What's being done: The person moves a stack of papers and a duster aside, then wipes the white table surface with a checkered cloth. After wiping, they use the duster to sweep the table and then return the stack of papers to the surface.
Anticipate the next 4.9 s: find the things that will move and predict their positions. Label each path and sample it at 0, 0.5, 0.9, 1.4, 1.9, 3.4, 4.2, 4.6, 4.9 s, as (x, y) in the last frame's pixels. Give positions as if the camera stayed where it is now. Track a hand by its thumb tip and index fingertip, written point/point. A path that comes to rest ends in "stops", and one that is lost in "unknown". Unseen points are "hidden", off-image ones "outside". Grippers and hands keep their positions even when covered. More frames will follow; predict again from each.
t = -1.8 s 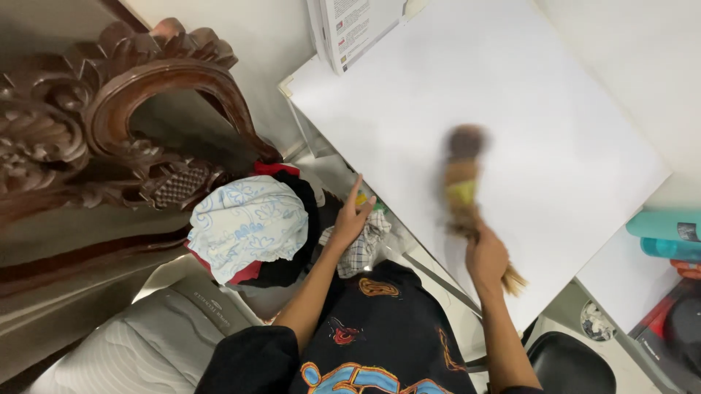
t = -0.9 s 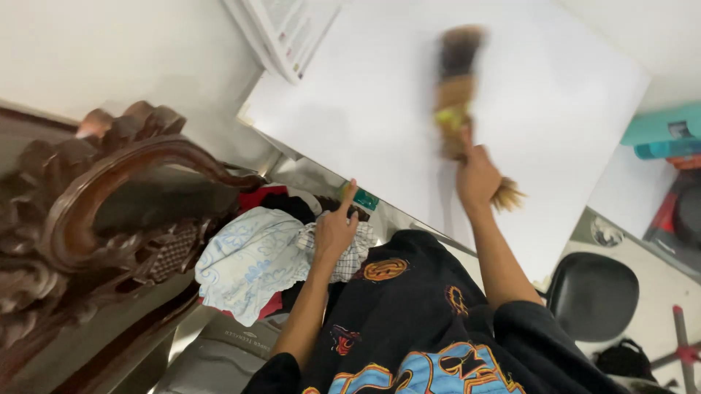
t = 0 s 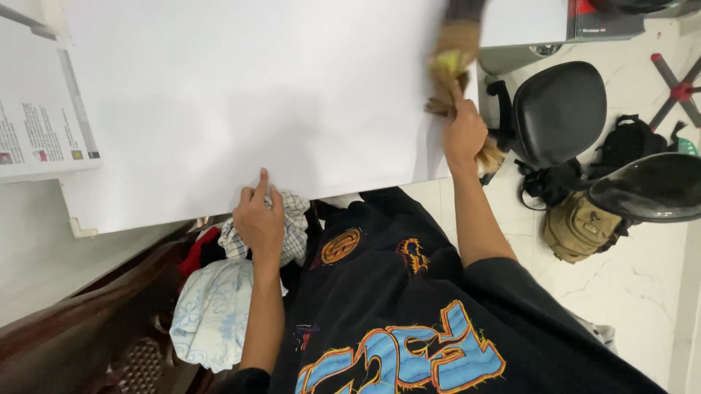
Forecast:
brown feather duster: (451, 66) (460, 34) outside (430, 125) (407, 1) (279, 68) (488, 72) (521, 35) (515, 8)
checkered cloth: (279, 228) (289, 233) (304, 232) (303, 227) (291, 218) (196, 197) (404, 118) (496, 91) (507, 32)
left hand: (272, 189)/(265, 173) (281, 191)/(271, 181) (292, 191)/(273, 180) (287, 184)/(271, 171) (269, 180)/(253, 165) (151, 169)/(149, 165) (377, 88)/(376, 78) (457, 102)/(457, 90) (379, 151)/(383, 138)
right hand: (443, 120)/(435, 99) (461, 85)/(450, 64) (467, 46)/(453, 24) (474, 136)/(454, 128) (427, 56)/(419, 47) (330, 85)/(310, 78) (452, 129)/(459, 102) (533, 69)/(526, 46) (522, 47)/(514, 11)

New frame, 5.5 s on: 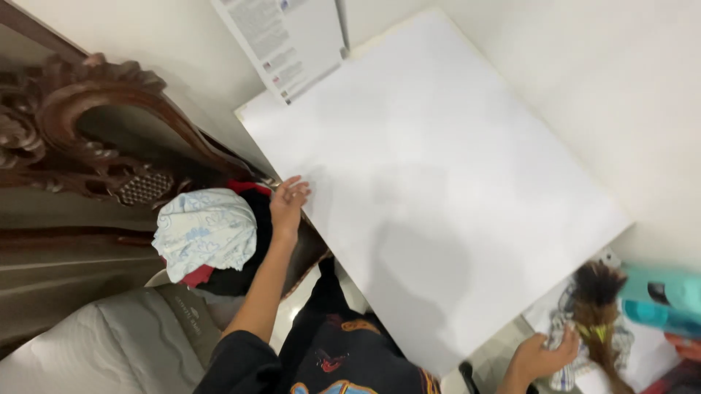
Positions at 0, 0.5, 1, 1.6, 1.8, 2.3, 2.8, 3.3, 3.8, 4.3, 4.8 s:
stack of printed papers: (285, 42) (283, 1) (279, 14) (394, 172) (403, 198) (402, 224) (399, 214) (398, 222) (387, 242) (410, 226) (402, 213)
left hand: (304, 191)/(301, 180) (275, 37)/(236, 9) (270, 45)/(252, 27) (353, 171)/(360, 145) (362, 183)/(377, 141) (371, 181)/(389, 179) (367, 174)/(370, 169) (369, 167)/(369, 168) (351, 199)/(377, 190) (390, 198)/(399, 180) (392, 188)/(401, 178)
right hand: (545, 338)/(566, 329) (377, 230)/(374, 216) (357, 177)/(358, 165) (403, 192)/(428, 176) (405, 231)/(428, 223) (423, 247)/(466, 211) (428, 243)/(442, 234) (400, 302)/(406, 297) (408, 272)/(413, 269) (402, 250)/(424, 250) (388, 198)/(459, 166)

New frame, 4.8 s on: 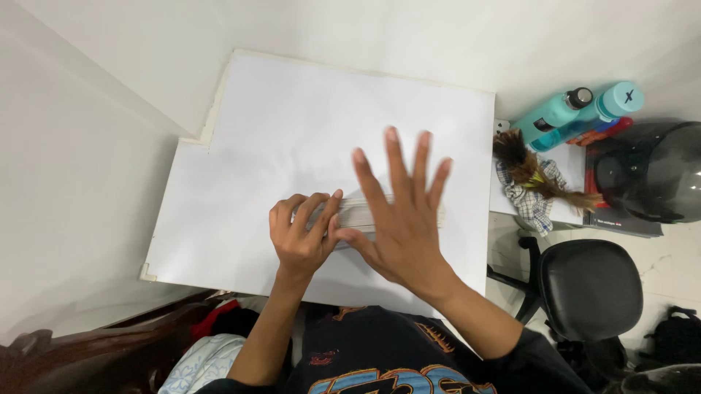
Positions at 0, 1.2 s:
left hand: (337, 209)/(335, 195) (313, 244)/(287, 198)
right hand: (342, 224)/(367, 153) (390, 236)/(398, 200)

